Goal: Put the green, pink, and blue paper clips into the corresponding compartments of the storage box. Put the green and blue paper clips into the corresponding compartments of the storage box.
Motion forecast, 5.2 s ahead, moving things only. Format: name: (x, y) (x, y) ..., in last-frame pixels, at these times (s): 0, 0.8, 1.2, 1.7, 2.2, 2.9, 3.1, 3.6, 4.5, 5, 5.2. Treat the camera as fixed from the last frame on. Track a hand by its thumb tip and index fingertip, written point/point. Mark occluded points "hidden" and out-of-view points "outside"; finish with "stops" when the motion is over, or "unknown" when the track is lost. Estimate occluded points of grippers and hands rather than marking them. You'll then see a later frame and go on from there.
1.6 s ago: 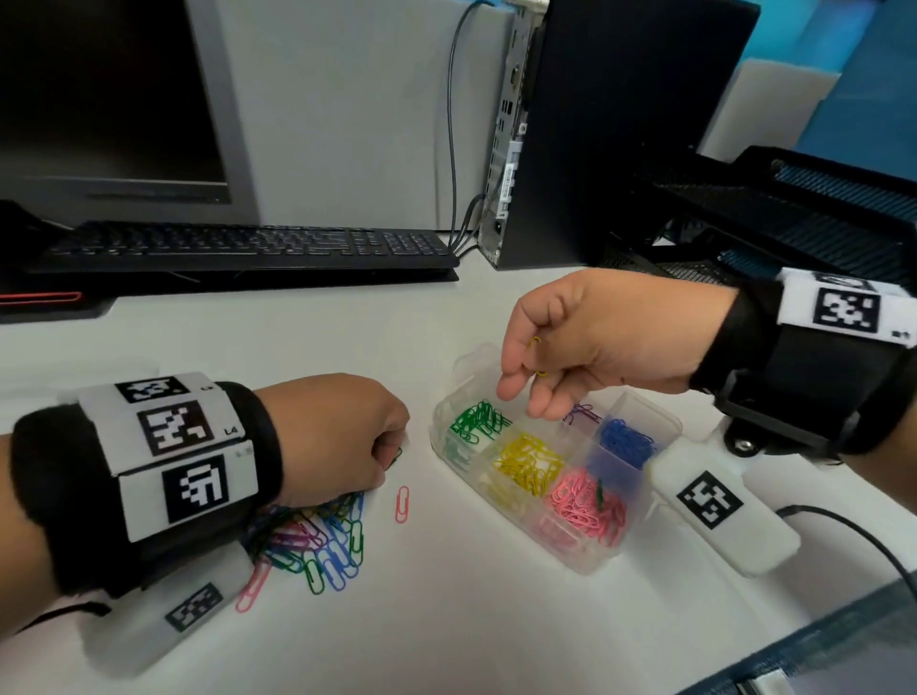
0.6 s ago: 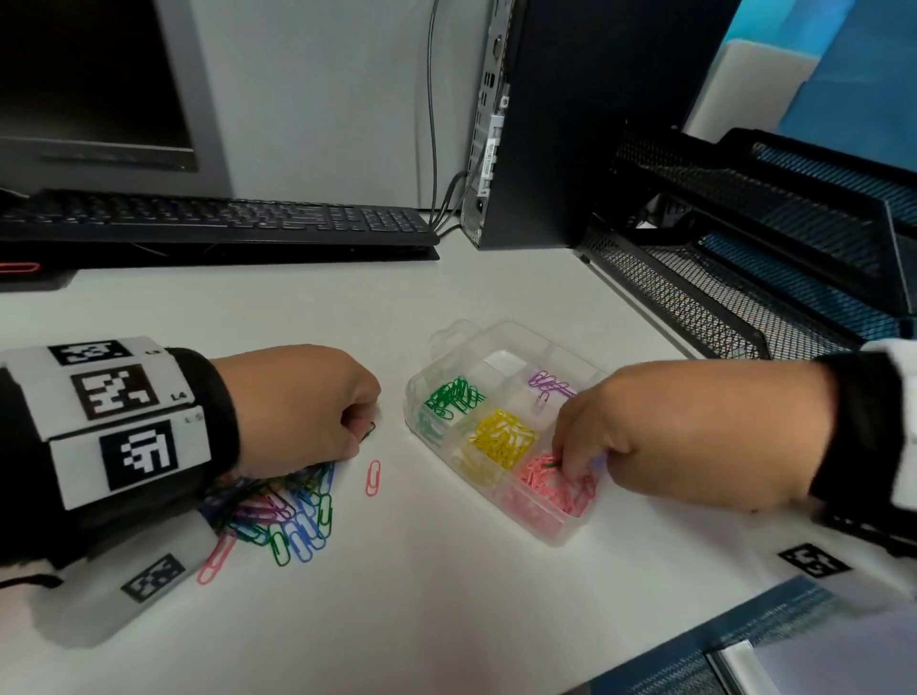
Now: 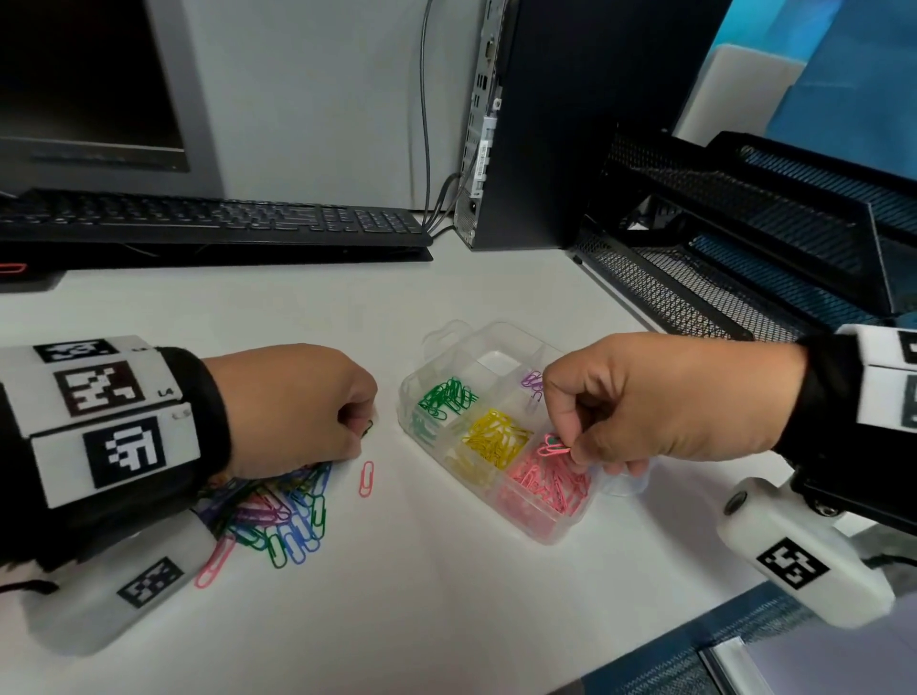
green paper clip: (560, 450) (565, 448) (555, 419) (487, 442) (487, 442) (491, 384) (493, 368) hidden hidden hidden hidden
small bunch of mixed paper clips: hidden hidden hidden hidden hidden hidden hidden hidden (281, 467) (247, 462) (239, 449)
left hand: (368, 433)/(351, 437) (391, 450)/(368, 448) (368, 426)/(353, 427) (323, 411)/(313, 412) (502, 411)/(494, 409) (506, 420)/(495, 417) (490, 368)/(478, 371) unknown
right hand: (578, 455)/(575, 449) (577, 438)/(586, 440) (573, 409)/(581, 416) (533, 363)/(527, 368) (603, 435)/(609, 439) (677, 446)/(662, 426) (741, 483)/(702, 460) unknown

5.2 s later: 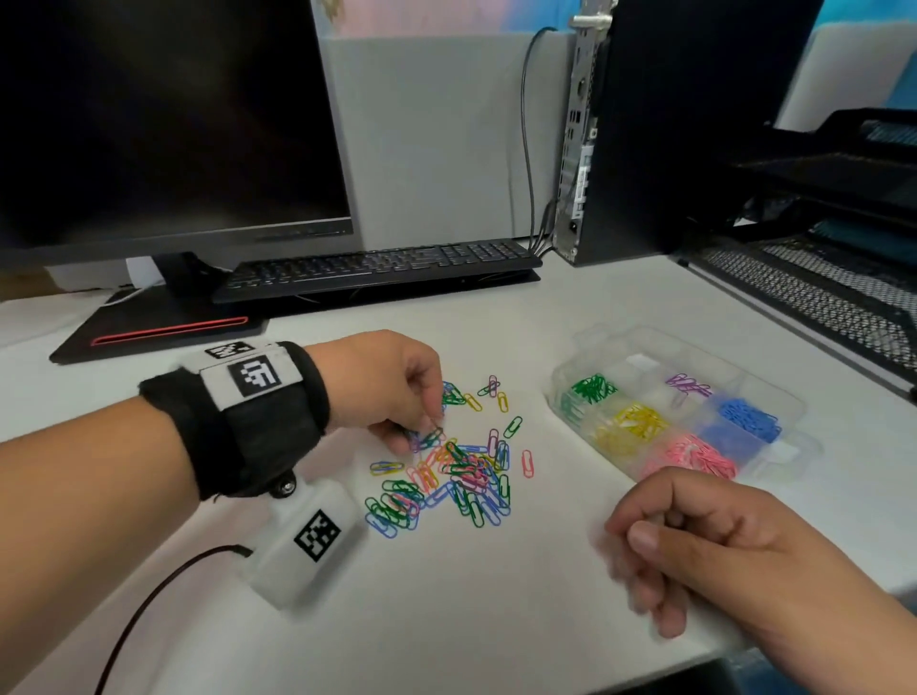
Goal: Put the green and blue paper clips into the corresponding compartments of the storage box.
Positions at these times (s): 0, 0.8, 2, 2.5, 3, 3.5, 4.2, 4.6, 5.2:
small bunch of mixed paper clips: (427, 438) (594, 384) (714, 331) (816, 349) (825, 359) (787, 354) (676, 342) (675, 347) (692, 356)
blue paper clip: hidden hidden (715, 308) (716, 329) hidden hidden hidden hidden hidden
green paper clip: hidden hidden (698, 334) (796, 346) (810, 361) (767, 353) hidden hidden hidden
green paper clip: hidden hidden (722, 327) (825, 345) (833, 355) (793, 350) (679, 336) (682, 338) (616, 320)
purple paper clip: hidden hidden hidden hidden hidden hidden (678, 351) (672, 353) (695, 364)
green paper clip: hidden hidden hidden hidden hidden hidden (665, 346) (663, 351) (683, 359)
left hand: (416, 427)/(433, 415) (576, 369)/(594, 362) (701, 310)/(702, 308) (709, 318)/(699, 325) (803, 347)/(813, 341) (761, 355)/(758, 345) (644, 303)/(641, 308) (673, 332)/(673, 331) (604, 312)/(622, 308)
right hand: (637, 553)/(612, 543) (640, 324)/(552, 330) (729, 266)/(679, 271) (844, 284)/(760, 312) (874, 287)/(770, 318) (823, 288)/(729, 315) (709, 269)/(643, 297) (712, 263)/(633, 294) (737, 277)/(660, 310)

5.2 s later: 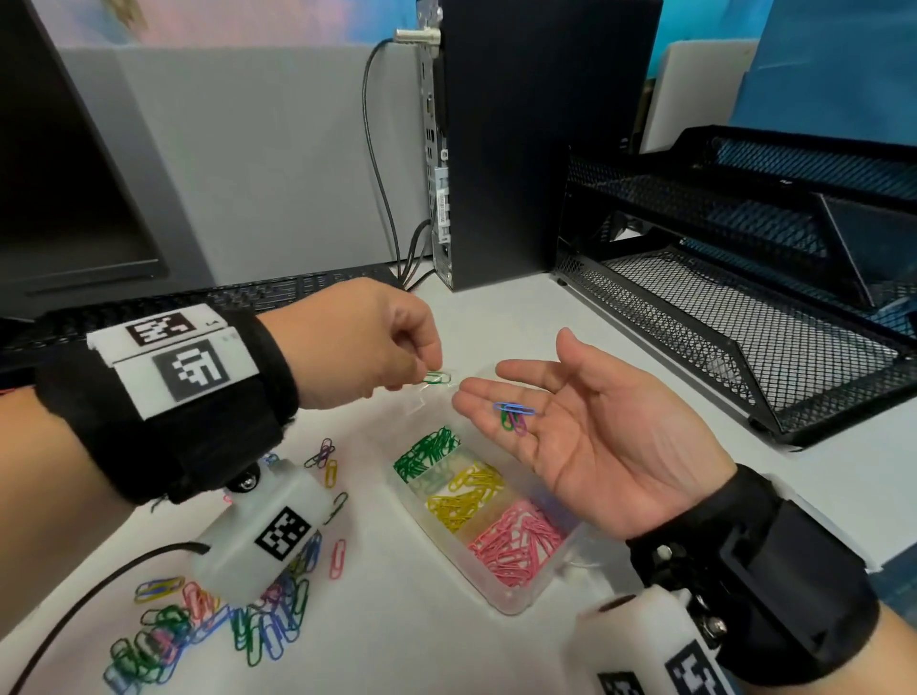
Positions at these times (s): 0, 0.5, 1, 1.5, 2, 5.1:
small bunch of mixed paper clips: (514, 416) (541, 412) (605, 407) (628, 423) (627, 429) hidden
purple paper clip: (519, 424) (553, 427) (589, 430) (628, 433) (583, 645) hidden
green paper clip: (506, 420) (542, 422) (581, 423) (623, 426) (625, 435) hidden
left hand: (424, 369)/(439, 366) (539, 419)/(534, 405) (594, 399)/(606, 400) (602, 406)/(626, 405) (603, 411)/(631, 414) (555, 460)/(565, 432)
right hand: (549, 329)/(486, 362) (565, 339)/(508, 364) (637, 346)/(574, 358) (667, 359)/(607, 377) (662, 362)/(594, 375) (625, 466)/(585, 491)

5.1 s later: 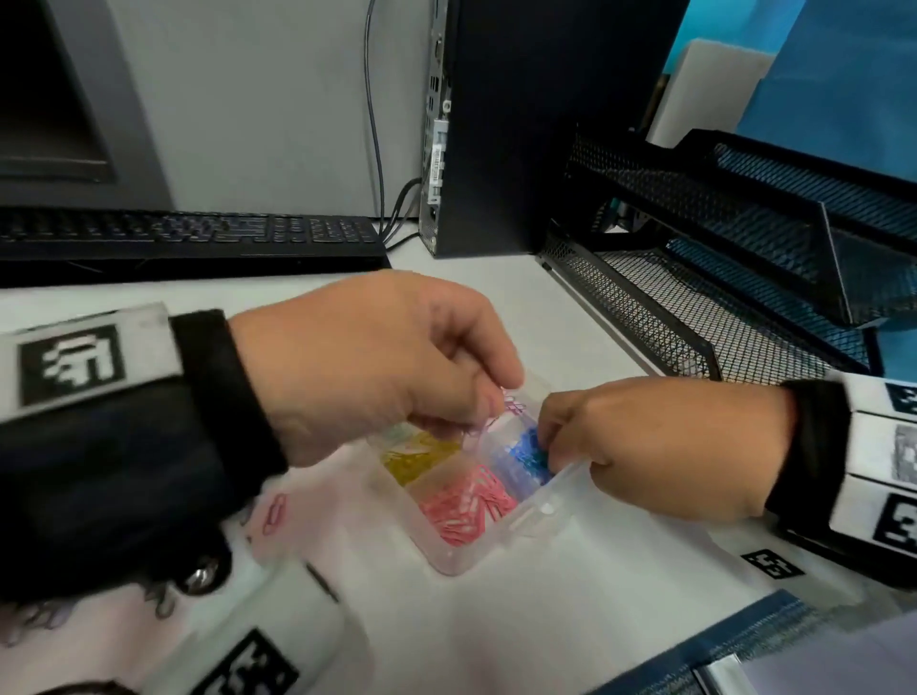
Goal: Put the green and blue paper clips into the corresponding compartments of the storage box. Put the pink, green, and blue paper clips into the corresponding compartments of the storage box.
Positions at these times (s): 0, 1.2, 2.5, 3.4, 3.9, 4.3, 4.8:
small bunch of pink, green and blue paper clips: hidden hidden hidden hidden hidden (168, 505) (164, 435)
left hand: (523, 429)/(538, 401) (335, 295)/(357, 287) (1, 416)/(12, 421) outside outside outside outside
right hand: (588, 450)/(542, 471) (497, 345)/(438, 368) outside/(10, 419) (13, 482)/(71, 416) (157, 540)/(148, 492) (184, 514)/(166, 502) (177, 462)/(163, 447)

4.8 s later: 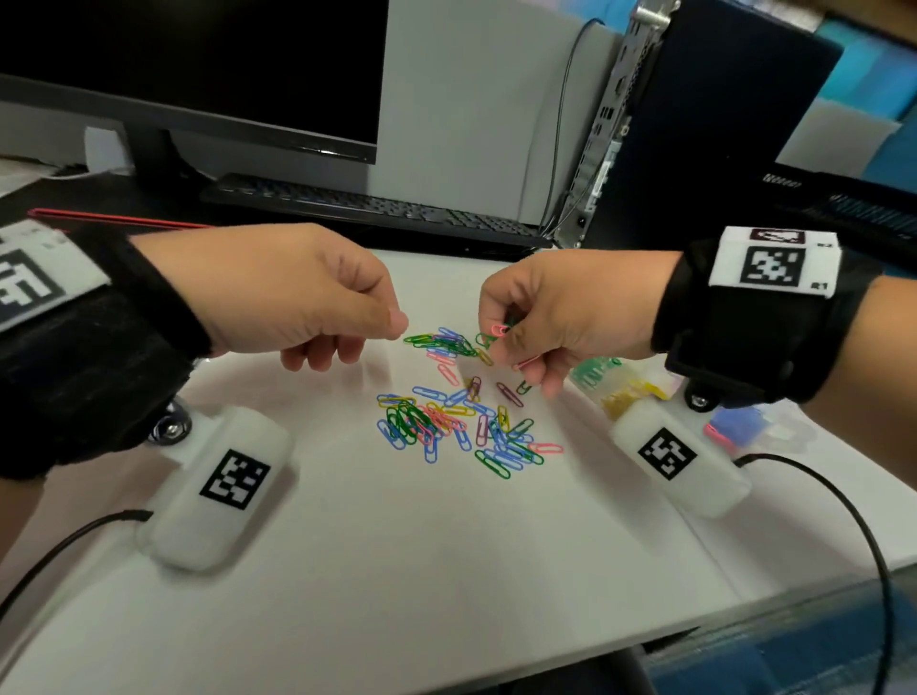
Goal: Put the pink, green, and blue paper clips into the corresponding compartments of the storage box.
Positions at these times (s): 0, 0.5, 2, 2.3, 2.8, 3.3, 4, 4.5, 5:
small bunch of pink, green and blue paper clips: (494, 337) (533, 287) (718, 355) (727, 363) (730, 399) (726, 396) (727, 387) (740, 386) (794, 355)
green paper clip: hidden hidden hidden hidden hidden (714, 410) (710, 405) (706, 407) (701, 353)
pink paper clip: hidden hidden hidden hidden hidden hidden hidden (724, 368) (774, 334)
green paper clip: hidden hidden hidden hidden hidden hidden hidden (756, 406) (811, 372)
left hand: (408, 329)/(390, 340) (511, 291)/(499, 285) (630, 379)/(615, 387) (651, 351)/(646, 355) (724, 382)/(717, 377) (700, 384)/(713, 380) (700, 371)/(733, 376) (693, 384)/(711, 371) (688, 325)/(714, 325)
right hand: (495, 361)/(498, 344) (515, 325)/(520, 299) (694, 378)/(702, 381) (707, 392)/(704, 388) (756, 412)/(679, 394) (727, 406)/(694, 375) (714, 407)/(700, 371) (719, 383)/(702, 365) (771, 349)/(769, 336)

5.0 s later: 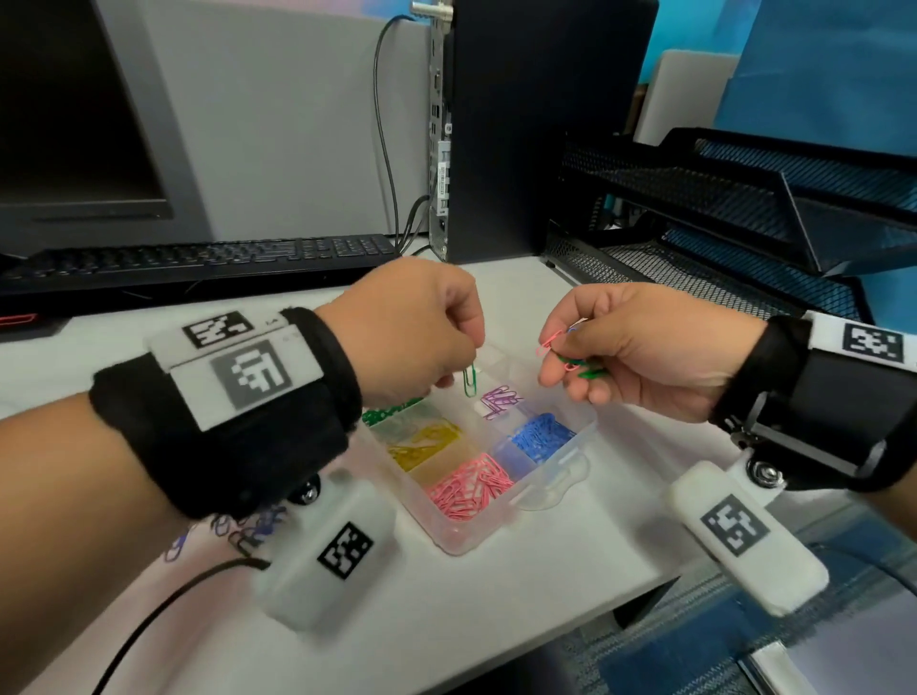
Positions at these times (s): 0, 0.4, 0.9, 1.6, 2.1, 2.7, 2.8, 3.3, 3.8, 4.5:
small bunch of pink, green and blue paper clips: (573, 358) (572, 366) (526, 412) (507, 426) (501, 411) hidden hidden hidden hidden hidden
green paper clip: (470, 378) (394, 356) hidden hidden hidden hidden hidden hidden hidden hidden
pink paper clip: (552, 340) (525, 350) hidden hidden hidden hidden hidden hidden hidden hidden
green paper clip: (590, 374) (580, 370) (531, 412) (512, 430) (491, 418) (427, 336) (414, 348) hidden hidden hidden
blue paper clip: hidden hidden hidden hidden hidden (537, 379) (536, 378) (534, 370) (517, 380) (527, 344)
left hand: (456, 349)/(475, 347) (387, 334)/(402, 328) (411, 353)/(416, 357) (515, 438)/(478, 429) (494, 411)/(479, 411) (422, 343)/(433, 330) (404, 355)/(414, 344) (423, 351)/(420, 342) (513, 385)/(493, 383) (480, 404)/(465, 409)
right hand: (555, 354)/(544, 344) (536, 358)/(529, 355) (494, 401)/(473, 422) (477, 426)/(454, 401) (489, 406)/(459, 383) (522, 370)/(492, 356) (533, 380)/(492, 362) (518, 334)/(489, 352) (514, 384)/(478, 355) (522, 346)/(502, 342)

